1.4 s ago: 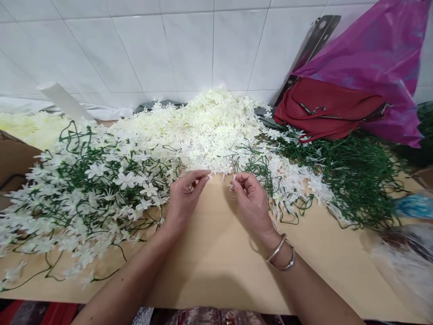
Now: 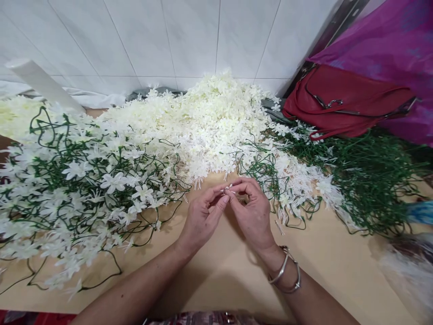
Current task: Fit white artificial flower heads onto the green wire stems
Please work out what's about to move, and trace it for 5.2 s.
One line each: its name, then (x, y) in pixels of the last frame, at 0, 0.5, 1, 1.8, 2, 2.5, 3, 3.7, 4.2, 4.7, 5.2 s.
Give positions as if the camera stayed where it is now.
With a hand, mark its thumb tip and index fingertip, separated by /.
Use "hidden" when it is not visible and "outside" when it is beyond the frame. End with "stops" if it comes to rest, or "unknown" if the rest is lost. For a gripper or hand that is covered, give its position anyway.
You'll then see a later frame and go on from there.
white flower head: (227, 190) (229, 193) (233, 185) (237, 183) (235, 184) (241, 180) (239, 181) (237, 183) (277, 168) (289, 174) (278, 183)
white flower head: hidden hidden (202, 171) (217, 182) (215, 185) (210, 188) (208, 185) (205, 182) (216, 200) (209, 190) (204, 181)
left hand: (228, 198)/(231, 185) (230, 200)/(232, 190) (201, 177)/(203, 167) (217, 179)/(213, 180) (214, 178)/(215, 178) (220, 187)/(218, 174) (217, 189)/(220, 184) (213, 180)/(212, 175) (221, 196)/(226, 192) (236, 157)/(240, 152) (237, 154)/(228, 139)
right hand: (229, 190)/(229, 193) (225, 190)/(227, 187) (232, 184)/(237, 187) (233, 182)/(235, 183) (232, 183)/(233, 185) (243, 177)/(244, 178) (240, 179)/(242, 180) (238, 181)/(238, 183) (280, 167)/(279, 170) (287, 177)/(287, 177) (281, 185)/(278, 185)

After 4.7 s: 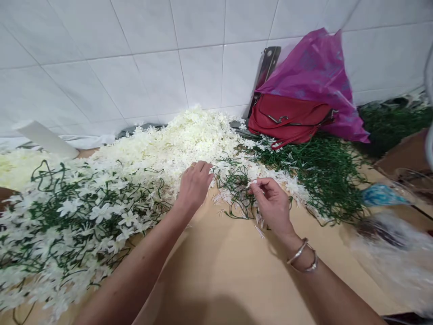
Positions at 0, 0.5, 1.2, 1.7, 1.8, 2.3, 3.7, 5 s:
white flower head: (253, 182) (247, 191) (204, 214) (210, 212) (209, 214) (209, 215) stops
white flower head: (198, 208) (192, 200) stops
green wire stem: hidden (208, 164) (198, 221) (202, 228) (202, 230) (202, 232) (203, 236) (202, 237)
left hand: (211, 174)/(214, 169) (205, 172)/(198, 161) (197, 210)/(200, 216) (202, 215)/(206, 216) (203, 216)/(206, 217) (204, 217)/(205, 219) (206, 219)/(209, 224) (204, 219)/(208, 226)
right hand: (251, 185)/(253, 185) (248, 192)/(247, 193) (205, 213)/(207, 215) (209, 211)/(212, 213) (208, 213)/(212, 215) (208, 215)/(213, 218) stops

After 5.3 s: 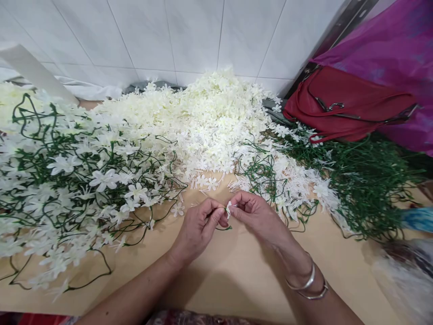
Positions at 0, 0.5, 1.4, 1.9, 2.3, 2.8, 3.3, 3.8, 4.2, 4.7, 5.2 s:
white flower head: (228, 209) (229, 229) (224, 234) (224, 234) (224, 234) (224, 234) (224, 234) (226, 234) (226, 233) (227, 235) (227, 230)
white flower head: (201, 181) (201, 181) (201, 179) (229, 187) (236, 189) (237, 194) (238, 195) (246, 195) (232, 207) (221, 212) (219, 213)
green wire stem: (219, 226) (215, 244) (200, 243) (200, 243) (200, 243) (200, 243) (209, 235) (211, 219) (208, 226) (207, 230) (209, 231)
left hand: (222, 208)/(224, 217) (222, 226)/(229, 225) (198, 179)/(205, 177) (230, 186)/(225, 188) (237, 193)/(233, 194) (237, 198)/(235, 201) (210, 254)/(215, 251) (209, 222)/(213, 226) (216, 211)/(214, 210) (216, 212)/(215, 212) (215, 213)/(215, 215)
right hand: (226, 206)/(230, 210) (235, 186)/(233, 187) (231, 198)/(234, 196) (240, 196)/(241, 197) (241, 197)/(236, 199) (237, 195)/(238, 189) (239, 196)/(244, 198) (245, 196)/(247, 196) (229, 207)/(231, 205) (219, 213)/(222, 212) (219, 211)/(221, 214)

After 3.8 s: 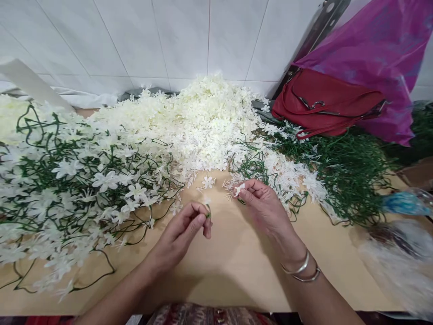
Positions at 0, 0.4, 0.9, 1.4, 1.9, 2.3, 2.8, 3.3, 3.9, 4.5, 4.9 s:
white flower head: (239, 190) (227, 201) (217, 207) (215, 209) (213, 207) (215, 208) (213, 208) (217, 207) (215, 212) (200, 208) hidden
green wire stem: (207, 213) (205, 220) (204, 224) (207, 225) (208, 224) (209, 224) (208, 227) (209, 221) (209, 223) (190, 215) hidden
white flower head: (208, 182) (208, 182) (208, 182) (208, 182) (208, 182) (208, 182) (208, 182) (208, 182) (208, 182) (208, 182) (210, 193)
left hand: (206, 216)/(210, 219) (211, 206)/(210, 206) (212, 207)/(211, 208) (211, 208)/(212, 211) (211, 207)/(211, 211) (212, 207)/(212, 210) (212, 209)/(212, 212) (211, 209)/(212, 206) (212, 211)/(215, 215) (187, 213)/(191, 213) (105, 213)/(85, 191)
right hand: (237, 190)/(240, 190) (223, 201)/(225, 200) (215, 207)/(218, 207) (214, 206)/(217, 209) (212, 203)/(216, 208) (213, 207)/(218, 208) (211, 207)/(217, 210) (214, 206)/(217, 206) (213, 209)/(216, 210) (218, 197)/(219, 194) (210, 184)/(205, 186)

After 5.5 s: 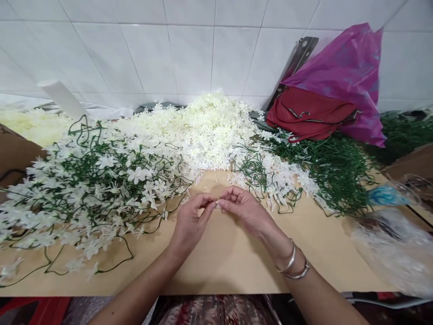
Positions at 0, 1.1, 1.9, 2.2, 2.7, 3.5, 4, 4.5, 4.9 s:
white flower head: (218, 205) (218, 193) (216, 192) (215, 192) (217, 193) (227, 192) (215, 205) (214, 206) (223, 193)
green wire stem: hidden hidden hidden hidden hidden hidden hidden (244, 154) (224, 159)
left hand: (215, 202)/(218, 199) (220, 191)/(218, 187) (216, 190)/(214, 189) (216, 190)/(215, 190) (214, 189)/(214, 188) (215, 190)/(216, 186) (225, 164)/(231, 162) (241, 156)/(243, 158) (218, 159)/(215, 160)
right hand: (216, 202)/(220, 200) (222, 190)/(223, 192) (216, 190)/(225, 186) (219, 189)/(226, 189) (217, 189)/(225, 189) (228, 188)/(228, 189) (223, 201)/(223, 204) (225, 202)/(225, 204) (229, 187)/(231, 190)

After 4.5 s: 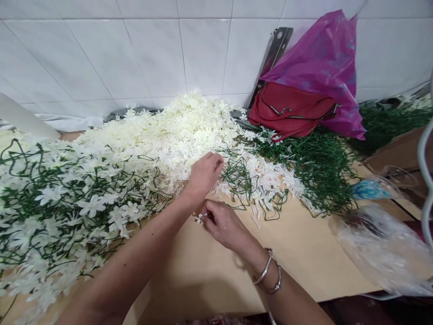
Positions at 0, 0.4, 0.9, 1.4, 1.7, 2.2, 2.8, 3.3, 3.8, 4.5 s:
white flower head: (199, 218) (205, 204) (201, 209) (213, 204) (203, 212) (201, 213) (199, 213) (200, 210) (198, 211) (195, 211)
green wire stem: (224, 161) (199, 171) (192, 198) (190, 215) (192, 223) (192, 228) (194, 226) (195, 222) (195, 222) (191, 226)
left hand: (221, 163)/(223, 164) (193, 173)/(191, 172) (190, 200)/(191, 190) (193, 206)/(199, 207) (195, 211)/(199, 216) (197, 214)/(199, 222) (197, 216)/(200, 222) (196, 216)/(201, 218) (195, 214)/(197, 230) (191, 213)/(193, 230)
right hand: (206, 216)/(205, 220) (207, 202)/(210, 205) (200, 208)/(205, 209) (208, 206)/(212, 207) (200, 212)/(203, 211) (198, 214)/(202, 214) (195, 214)/(200, 215) (197, 212)/(202, 212) (193, 211)/(199, 213) (196, 208)/(201, 206)

